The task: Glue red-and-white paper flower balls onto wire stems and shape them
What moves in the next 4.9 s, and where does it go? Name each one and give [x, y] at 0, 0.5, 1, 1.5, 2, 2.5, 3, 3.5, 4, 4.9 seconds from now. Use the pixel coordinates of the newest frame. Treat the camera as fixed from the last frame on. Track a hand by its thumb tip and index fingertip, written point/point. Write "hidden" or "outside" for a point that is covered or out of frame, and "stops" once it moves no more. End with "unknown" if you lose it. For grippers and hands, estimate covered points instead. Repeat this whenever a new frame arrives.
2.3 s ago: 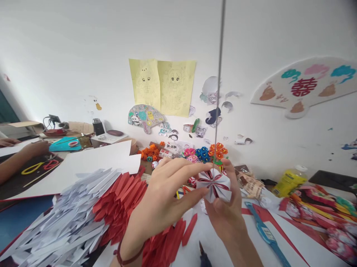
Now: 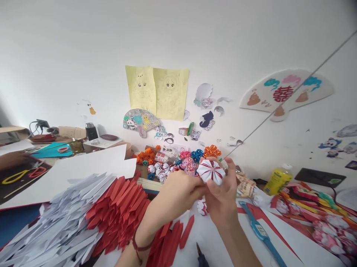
red-and-white paper flower ball on a wire stem: [211, 172] [213, 169] [197, 176] [200, 177] [202, 175] [213, 165] [208, 144] [214, 148] [221, 157] [228, 158]
left hand: [205, 189]/[200, 200] [184, 161]/[186, 162] [202, 178]/[194, 153] [197, 166]/[196, 165] [196, 165]/[197, 170] [192, 169]/[190, 162] [198, 164]/[200, 171] [204, 166]/[207, 172] [213, 170]/[210, 180] [218, 176]/[215, 184]
right hand: [209, 177]/[226, 160] [212, 173]/[224, 156] [202, 177]/[200, 158] [210, 173]/[200, 159] [211, 171]/[205, 156] [207, 167]/[215, 150] [221, 161]/[227, 144] [221, 160]/[222, 143] [217, 161]/[224, 148] [221, 160]/[227, 148]

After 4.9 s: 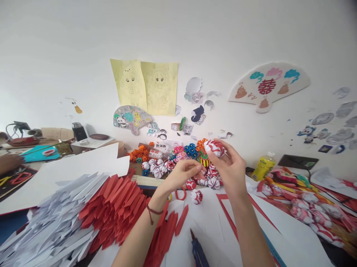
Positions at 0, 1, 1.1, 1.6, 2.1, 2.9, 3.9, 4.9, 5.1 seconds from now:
red-and-white paper flower ball on a wire stem: [215, 149] [205, 140] [206, 140] [207, 141] [208, 140] [213, 137] [213, 136] [208, 139] [204, 139]
bunch of red-and-white paper flowers on stems: [158, 168] [158, 168] [158, 168] [158, 168] [158, 168] [158, 168] [185, 143] [189, 129] [194, 126]
left hand: [206, 166]/[205, 174] [202, 164]/[204, 169] [201, 167]/[204, 170] [164, 151]/[168, 151] [155, 153]/[152, 150] [172, 155]/[171, 153] [176, 157]/[175, 155] [166, 143]/[166, 142] unknown
right hand: [209, 151]/[215, 140] [200, 155]/[199, 155] [201, 155]/[199, 155] [206, 155]/[204, 154] [203, 155]/[202, 154] [207, 152]/[205, 151] [208, 151]/[206, 150] [204, 151]/[202, 153] [202, 152]/[200, 152]

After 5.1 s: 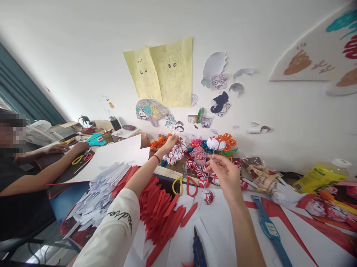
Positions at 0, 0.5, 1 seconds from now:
red-and-white paper flower ball on a wire stem: [216, 144] [212, 147] [199, 152]
bunch of red-and-white paper flowers on stems: [177, 152] [183, 151] [184, 146]
right hand: [210, 160]/[210, 158] [206, 162]/[207, 159] [201, 159]/[193, 163]

